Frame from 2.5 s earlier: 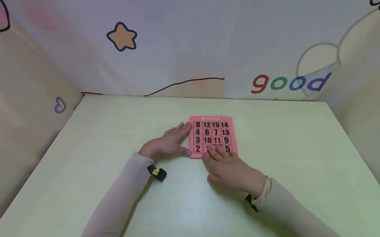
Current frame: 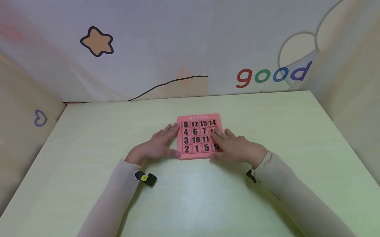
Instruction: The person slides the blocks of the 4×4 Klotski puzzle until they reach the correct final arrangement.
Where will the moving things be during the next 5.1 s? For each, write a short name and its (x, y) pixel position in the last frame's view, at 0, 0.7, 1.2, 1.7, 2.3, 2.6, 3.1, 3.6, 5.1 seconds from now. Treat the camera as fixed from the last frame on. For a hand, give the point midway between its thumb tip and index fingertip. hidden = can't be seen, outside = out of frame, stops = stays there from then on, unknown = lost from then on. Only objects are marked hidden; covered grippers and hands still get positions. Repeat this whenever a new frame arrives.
number 14 tile: (212, 122) (212, 123) (214, 130) stops
number 15 tile: (204, 123) (204, 123) (204, 123) (204, 123) (204, 123) (204, 123) (211, 123) hidden hidden
number 12 tile: (195, 124) (195, 124) (195, 124) (195, 124) (195, 124) (195, 124) (195, 124) (194, 124) (203, 123)
right hand: (211, 143) (210, 132) (209, 136) (205, 131) (212, 128) (210, 127) (213, 128) (197, 130) (203, 129)

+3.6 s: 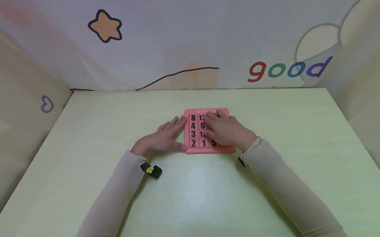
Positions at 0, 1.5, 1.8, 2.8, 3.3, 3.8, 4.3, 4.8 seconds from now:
number 12 tile: (202, 118) (211, 118) stops
number 8 tile: (193, 118) (193, 118) (194, 118) (201, 117) stops
number 4 tile: (193, 126) (193, 126) (193, 126) (193, 126) (193, 118) stops
number 3 tile: (193, 134) (193, 134) (193, 134) (193, 134) (193, 134) (193, 134) (193, 126) (192, 125)
right hand: (205, 125) (211, 124) (197, 123) (194, 133) (195, 128) (193, 142) (193, 137) (195, 149)

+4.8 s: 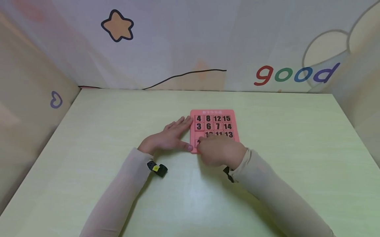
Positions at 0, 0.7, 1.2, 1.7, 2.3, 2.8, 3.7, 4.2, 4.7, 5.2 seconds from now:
number 1 tile: hidden hidden (209, 143) (199, 142) stops
number 5 tile: (220, 144) (220, 144) (220, 144) (220, 144) (219, 143) (210, 142) stops
number 9 tile: (229, 143) (229, 143) (229, 143) (229, 143) (229, 143) (229, 143) (229, 143) (220, 142) stops
number 13 tile: (229, 134) (229, 134) (229, 134) (229, 134) (229, 134) (229, 134) (229, 134) (229, 134) (229, 134) (232, 143)
number 2 tile: (200, 142) (199, 134) stops
right hand: (201, 150) (200, 143) (211, 150) (201, 151) (203, 152) (197, 152) (218, 144) (216, 148) (225, 141) (227, 149)

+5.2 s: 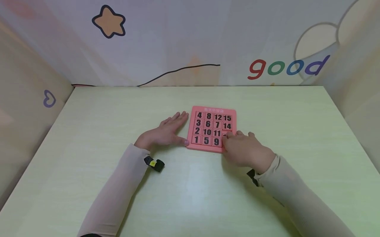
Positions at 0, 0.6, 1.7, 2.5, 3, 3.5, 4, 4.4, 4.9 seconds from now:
number 15 tile: (227, 118) (227, 118) (227, 118) (221, 112) (222, 117) stops
number 12 tile: (218, 117) (218, 117) (218, 117) (218, 117) (218, 117) (218, 117) (211, 113) (212, 113) (220, 112)
right hand: (222, 143) (221, 136) (218, 131) (216, 122) (216, 125) (224, 119) (206, 121) (210, 121) (218, 122)

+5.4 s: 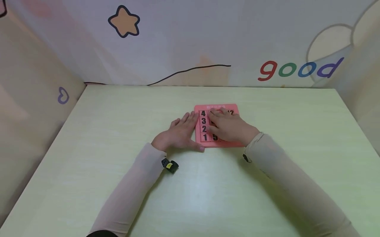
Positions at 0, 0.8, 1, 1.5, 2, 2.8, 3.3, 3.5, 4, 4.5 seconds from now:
number 8 tile: (213, 113) (222, 113) stops
number 4 tile: (203, 113) (203, 113) (203, 113) (207, 114) (212, 113) stops
number 3 tile: (204, 121) (204, 121) (204, 121) (204, 121) (204, 121) (202, 114) stops
number 2 tile: (204, 129) (204, 129) (204, 129) (204, 129) (204, 129) (204, 129) (204, 128) (204, 126) (203, 121) (203, 121)
right hand: (209, 121) (220, 121) (219, 120) (210, 121) (215, 124) (206, 124) (209, 137) (208, 136) (206, 134) (210, 148)

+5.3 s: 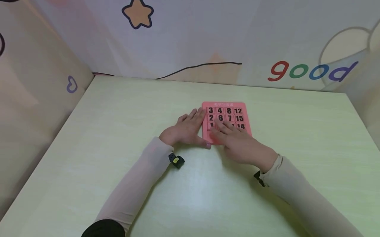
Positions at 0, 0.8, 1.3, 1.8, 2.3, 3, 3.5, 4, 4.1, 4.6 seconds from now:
number 9 tile: hidden hidden (232, 134) (227, 135) (223, 134) stops
number 13 tile: (243, 135) (243, 135) (243, 135) (243, 135) (243, 135) (234, 135) (233, 134) (233, 134) (233, 134) hidden
number 14 tile: (240, 126) (240, 126) (240, 126) (240, 126) (240, 126) (240, 126) (242, 126) (243, 134) (243, 134) hidden
right hand: (217, 137) (220, 142) (227, 142) (227, 144) (230, 142) (222, 144) (232, 136) (232, 145) (232, 144) (226, 126)

